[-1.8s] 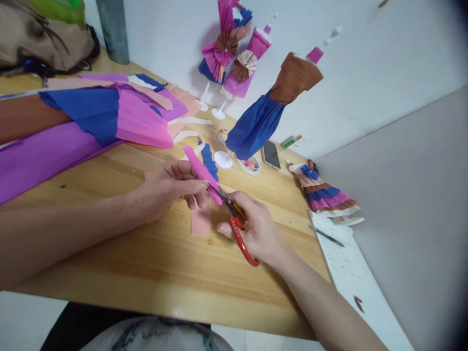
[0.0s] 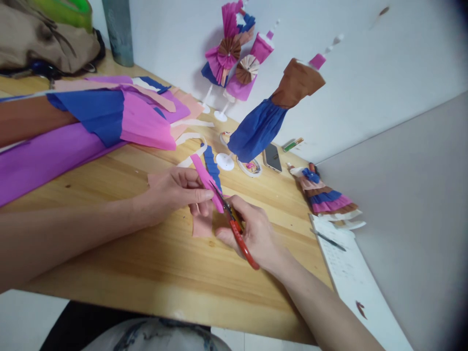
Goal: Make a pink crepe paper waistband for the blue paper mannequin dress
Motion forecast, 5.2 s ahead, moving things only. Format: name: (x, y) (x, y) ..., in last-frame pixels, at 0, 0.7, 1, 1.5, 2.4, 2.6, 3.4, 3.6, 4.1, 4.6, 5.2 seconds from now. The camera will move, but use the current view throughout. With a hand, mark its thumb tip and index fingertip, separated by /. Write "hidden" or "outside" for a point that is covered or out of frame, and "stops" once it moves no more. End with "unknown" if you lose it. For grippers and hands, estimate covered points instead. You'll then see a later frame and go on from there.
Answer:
red and yellow handled scissors: (231, 214) (230, 213) (231, 213) (231, 213) (230, 213) (230, 213) (239, 205) (244, 204) (225, 234) (215, 234) (215, 234)
pink crepe paper strip: (207, 182) (207, 185) (208, 186) (207, 186) (208, 185) (208, 184) (205, 177) (198, 166) (199, 182) (201, 202) (201, 184)
left hand: (222, 199)/(218, 199) (221, 205)/(218, 203) (222, 203)/(218, 203) (223, 204)/(217, 204) (221, 203)/(217, 202) (222, 205)/(217, 204) (213, 190)/(209, 194) (204, 175)/(199, 182) (202, 190)/(200, 198) (202, 214)/(203, 222) (204, 192)/(206, 200)
right hand: (208, 228)/(226, 221) (208, 228)/(225, 220) (207, 228)/(224, 220) (207, 226)/(224, 220) (210, 223)/(224, 221) (210, 222)/(224, 221) (220, 216)/(229, 208) (229, 220)/(234, 207) (234, 257)/(209, 212) (205, 198)/(205, 189) (230, 197)/(231, 202)

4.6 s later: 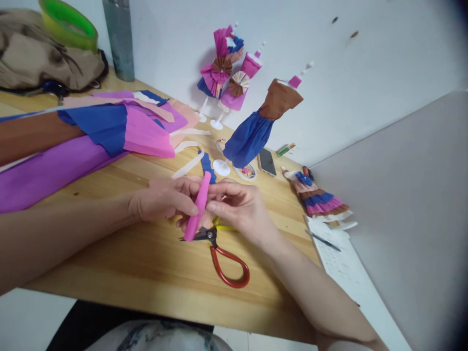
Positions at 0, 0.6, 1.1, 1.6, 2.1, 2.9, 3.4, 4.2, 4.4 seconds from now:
pink crepe paper strip: (199, 205) (199, 189) (199, 189) (201, 192) (205, 189) (219, 172) (246, 153) (264, 119) (263, 119)
left hand: (200, 216)/(201, 223) (202, 196)/(203, 203) (204, 195)/(204, 202) (204, 201)/(206, 207) (212, 195)/(209, 205) (220, 173)/(221, 180) (216, 147)/(206, 138) (260, 111)/(252, 114) (257, 111)/(250, 115)
right hand: (202, 202)/(203, 194) (227, 201)/(228, 205) (245, 173)/(251, 183) (255, 160)/(260, 172) (255, 163)/(257, 169) (224, 187)/(221, 183) (268, 152)/(265, 159) (280, 120)/(278, 129) (279, 121)/(276, 129)

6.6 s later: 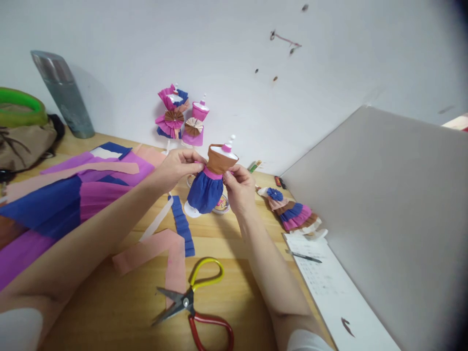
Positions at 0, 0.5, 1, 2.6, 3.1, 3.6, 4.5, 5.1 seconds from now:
pink crepe paper strip: (213, 175) (213, 176) (213, 177) (202, 192) (203, 190) (205, 184) (208, 175) (211, 175)
mannequin in brown and blue paper dress: (212, 178) (213, 180) (212, 181) (195, 190) (196, 190) (201, 189) (208, 180) (211, 180)
left hand: (206, 169)/(204, 166) (209, 168)/(209, 165) (212, 171)/(202, 165) (189, 202)/(196, 180) (195, 189)/(191, 187) (200, 194)/(211, 162) (209, 176)/(212, 172) (215, 179)/(213, 176)
right hand: (221, 171)/(225, 171) (220, 171)/(222, 170) (221, 173)/(222, 171) (192, 193)/(200, 184) (192, 193)/(201, 180) (196, 190)/(209, 173) (218, 177)/(217, 173) (221, 177)/(222, 177)

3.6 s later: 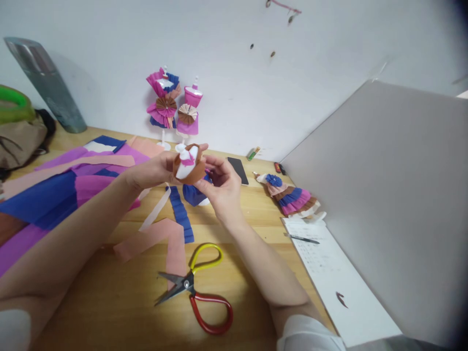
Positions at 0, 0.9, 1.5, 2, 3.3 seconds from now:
pink crepe paper strip: (199, 172) (202, 162) stops
mannequin in brown and blue paper dress: (194, 176) (201, 167) stops
left hand: (193, 182)/(204, 149) (203, 163)/(206, 160) (208, 166)/(207, 164) (209, 171)/(207, 166) (208, 171)/(207, 164)
right hand: (188, 178)/(202, 161) (211, 164)/(210, 160) (214, 163)/(216, 164) (211, 166)/(212, 169) (212, 170)/(206, 171)

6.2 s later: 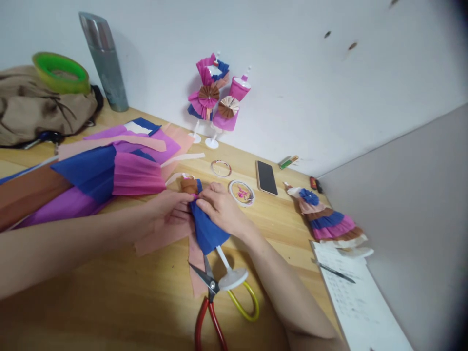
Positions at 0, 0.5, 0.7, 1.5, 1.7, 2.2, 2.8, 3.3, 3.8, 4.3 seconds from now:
right hand: (195, 199)/(198, 206) (192, 204)/(198, 204) (191, 205)/(197, 205) (190, 205)/(193, 204) (193, 200)/(193, 205) (195, 196)/(197, 209) (201, 199)/(200, 197) (255, 195)/(245, 190) (248, 194)/(244, 197) (251, 198)/(245, 197)

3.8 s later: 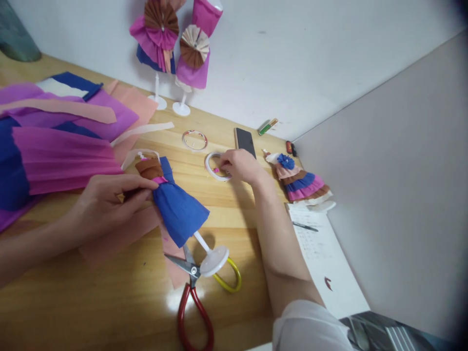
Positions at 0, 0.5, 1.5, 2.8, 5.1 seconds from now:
right hand: (226, 167)/(222, 171) (229, 172)/(223, 171) (227, 155)/(223, 157) (216, 161)/(212, 164) (218, 167)/(216, 168)

